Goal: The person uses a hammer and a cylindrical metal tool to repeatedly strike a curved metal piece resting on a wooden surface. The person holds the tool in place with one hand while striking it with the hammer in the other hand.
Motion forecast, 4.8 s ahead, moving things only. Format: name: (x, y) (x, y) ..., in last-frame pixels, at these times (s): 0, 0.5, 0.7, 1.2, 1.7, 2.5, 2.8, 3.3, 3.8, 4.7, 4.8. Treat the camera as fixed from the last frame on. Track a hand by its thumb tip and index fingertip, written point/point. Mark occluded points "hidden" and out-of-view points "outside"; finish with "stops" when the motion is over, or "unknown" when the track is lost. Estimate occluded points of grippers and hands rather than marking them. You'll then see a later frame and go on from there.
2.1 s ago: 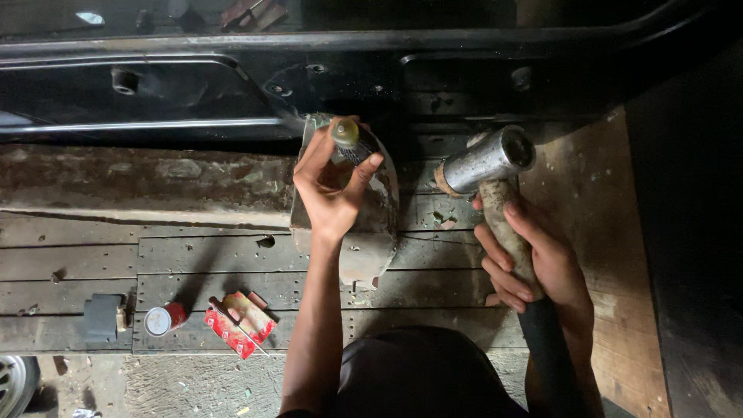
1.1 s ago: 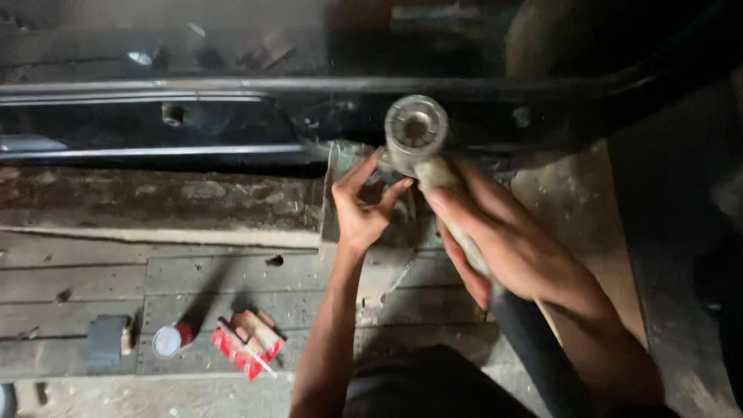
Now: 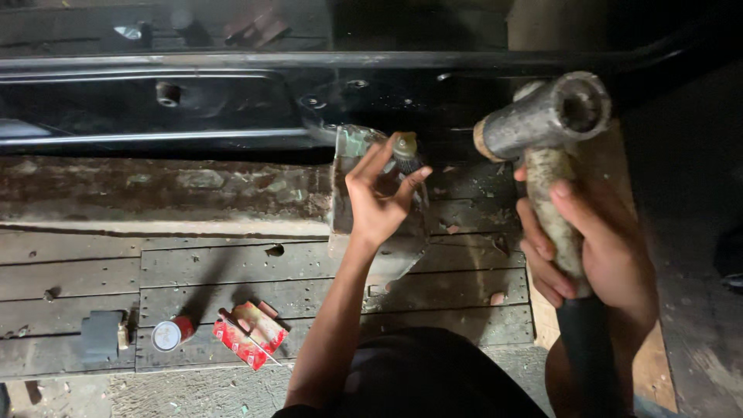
metal-headed hammer with black grip: (548, 186) (536, 188) (524, 176) (546, 156) (560, 174) (509, 182) (560, 174) (530, 197) (573, 180) (545, 202) (547, 204)
chisel with yellow and black handle: (404, 156) (413, 144) (427, 147) (431, 154) (419, 150) (430, 169) (430, 169) (400, 157) (426, 163) (434, 159) (436, 159)
left hand: (426, 168)/(406, 133) (429, 160)/(410, 119) (439, 164)/(429, 125) (437, 168)/(430, 131) (434, 166)/(417, 129) (446, 184)/(440, 158) (440, 188)/(437, 153) (416, 177)/(405, 138) (439, 184)/(429, 145) (447, 180)/(432, 133) (450, 179)/(436, 132)
right hand: (563, 183)/(514, 179) (552, 187)/(509, 186) (544, 176)/(500, 180) (556, 139)/(506, 155) (578, 171)/(529, 175) (535, 161)/(494, 176) (575, 169)/(536, 178) (543, 187)/(504, 196) (587, 173)/(530, 174) (563, 200)/(519, 202) (564, 200)/(520, 201)

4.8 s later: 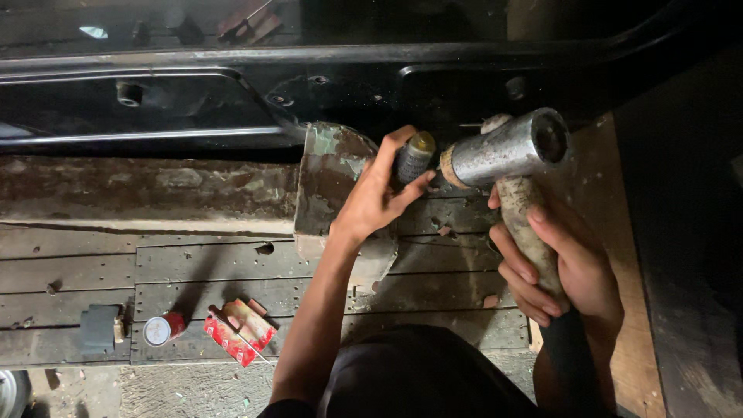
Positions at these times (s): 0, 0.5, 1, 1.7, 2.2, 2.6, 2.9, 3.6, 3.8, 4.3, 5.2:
metal-headed hammer with black grip: (521, 209) (554, 190) (595, 178) (550, 202) (548, 196) (582, 202) (675, 207) (550, 214) (540, 221) (527, 220) (538, 227)
chisel with yellow and black handle: (414, 158) (428, 160) (427, 173) (397, 150) (417, 157) (429, 190) (430, 197) (388, 168) (379, 160) (385, 164) (424, 181)
left hand: (430, 179)/(414, 130) (437, 184)/(434, 132) (432, 196)/(433, 149) (417, 169)/(407, 131) (434, 177)/(428, 137) (433, 214)/(435, 165) (436, 216)/(442, 167) (408, 186)/(398, 153) (403, 177)/(393, 145) (408, 182)/(396, 145) (431, 208)/(432, 161)
right hand: (539, 205)/(494, 206) (578, 178)/(517, 180) (623, 172)/(560, 177) (574, 192)/(526, 199) (572, 182)/(520, 191) (601, 180)/(525, 188) (673, 192)/(588, 193) (572, 208)/(526, 212) (563, 206)/(516, 212) (545, 207)/(502, 214) (564, 217)/(516, 222)

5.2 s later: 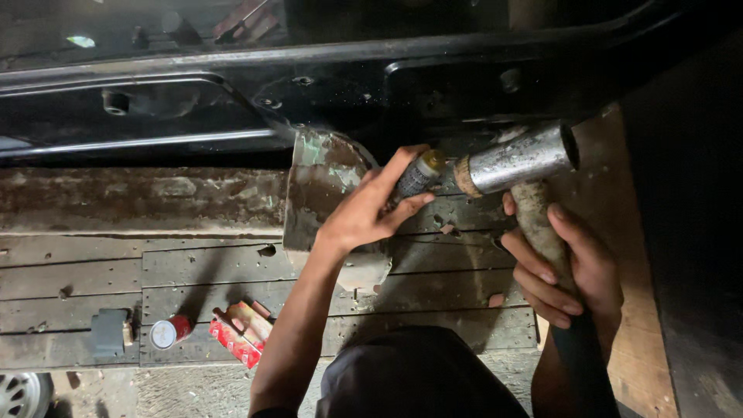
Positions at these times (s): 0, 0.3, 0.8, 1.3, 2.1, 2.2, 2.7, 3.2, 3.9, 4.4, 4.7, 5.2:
metal-headed hammer with black grip: (535, 218) (603, 207) (649, 230) (586, 205) (541, 217) (543, 216) (504, 218) (511, 217) (493, 245) (489, 236) (500, 227) (571, 249)
chisel with yellow and black handle: (418, 175) (428, 182) (420, 173) (411, 179) (394, 169) (400, 171) (419, 186) (389, 211) (367, 199) (383, 184) (391, 194) (415, 200)
left hand: (427, 202)/(426, 154) (430, 204)/(435, 156) (429, 195)/(428, 147) (423, 203)/(420, 167) (416, 191)/(406, 151) (418, 193)/(409, 152) (424, 210)/(425, 176) (403, 229)/(401, 198) (376, 218)/(339, 167) (374, 208)/(378, 167) (407, 208)/(383, 171) (426, 216)/(411, 177)
right hand: (562, 208)/(513, 215) (637, 197)/(558, 195) (690, 238)/(613, 225) (614, 206)/(552, 206) (568, 214)/(520, 217) (570, 213)/(522, 217) (526, 209)/(480, 216) (513, 224)/(490, 211) (480, 265)/(470, 236) (475, 252)/(465, 220) (492, 233)/(479, 197) (575, 257)/(522, 212)

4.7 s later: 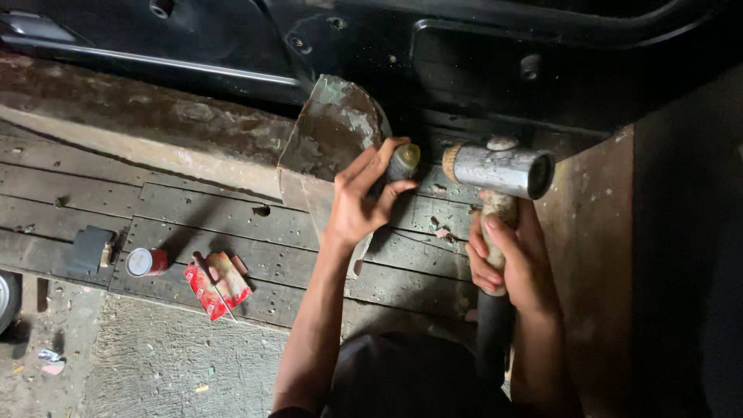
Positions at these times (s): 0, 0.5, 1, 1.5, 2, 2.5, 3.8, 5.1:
metal-headed hammer with black grip: (498, 218) (562, 231) (614, 247) (567, 215) (530, 221) (611, 218) (526, 224) (608, 229)
chisel with yellow and black handle: (402, 164) (423, 175) (426, 171) (391, 153) (416, 175) (422, 178) (415, 169) (418, 185)
left hand: (413, 183)/(399, 138) (429, 194)/(425, 149) (426, 196)/(416, 147) (405, 175)/(380, 133) (424, 199)/(422, 148) (427, 202)/(428, 153) (421, 192)/(422, 141) (421, 208)/(427, 159)
right hand: (490, 220)/(485, 187) (565, 237)/(523, 190) (628, 258)/(583, 213) (568, 221)/(545, 216) (526, 214)/(513, 205) (633, 204)/(577, 173) (526, 222)/(505, 210) (623, 236)/(583, 210)

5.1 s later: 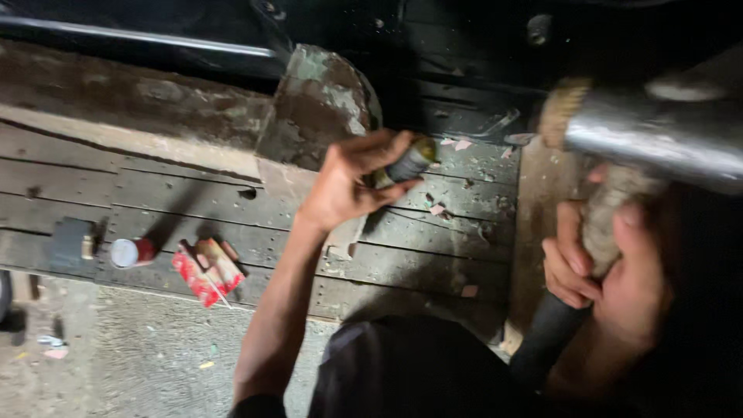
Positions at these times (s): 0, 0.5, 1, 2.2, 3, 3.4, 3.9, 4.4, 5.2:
metal-headed hammer with black grip: (615, 209) (584, 215) (568, 213) (644, 240) (515, 221) (508, 221) (504, 228) (494, 232) (476, 230)
chisel with yellow and black handle: (409, 163) (411, 165) (408, 167) (415, 175) (380, 182) (352, 222) (354, 254) (332, 239) (343, 245)
left hand: (413, 187)/(418, 133) (414, 192)/(419, 136) (417, 192)/(425, 138) (410, 199)/(422, 141) (394, 200)/(385, 157) (370, 226)/(358, 200) (360, 249)/(359, 236) (352, 237)/(338, 228) (349, 245)/(359, 231)
right hand: (632, 216)/(589, 188) (599, 222)/(559, 197) (590, 220)/(545, 193) (667, 233)/(599, 188) (515, 221)/(498, 211) (510, 216)/(494, 210) (503, 224)/(489, 219) (492, 227)/(477, 222) (467, 228)/(457, 211)

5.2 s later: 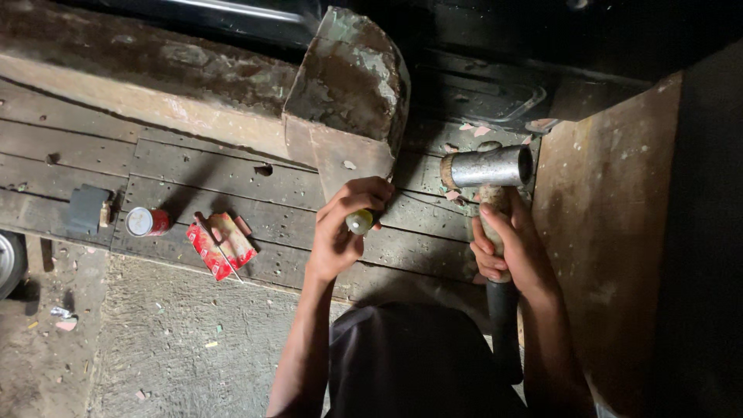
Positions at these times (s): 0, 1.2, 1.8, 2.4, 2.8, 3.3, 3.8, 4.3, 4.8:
metal-headed hammer with black grip: (492, 212) (533, 260) (632, 340) (493, 248) (565, 243) (516, 239) (517, 235) (565, 298) (613, 281)
chisel with yellow and black handle: (361, 219) (429, 186) (432, 183) (421, 181) (388, 194) (369, 232) (433, 205) (417, 186) (424, 185)
left hand: (366, 221)/(378, 205) (422, 202)/(435, 164) (427, 199)/(436, 163) (416, 194)/(427, 160) (412, 203)/(402, 172) (381, 242)/(385, 211) (407, 215)/(434, 180) (394, 193)/(419, 161) (401, 192)/(425, 165)
right hand: (484, 209)/(474, 194) (496, 266)/(507, 232) (525, 295)/(545, 261) (467, 270)/(472, 259) (526, 250)/(543, 226) (486, 249)/(497, 223) (490, 247)/(499, 223) (508, 298)/(519, 269) (560, 286)/(575, 258)

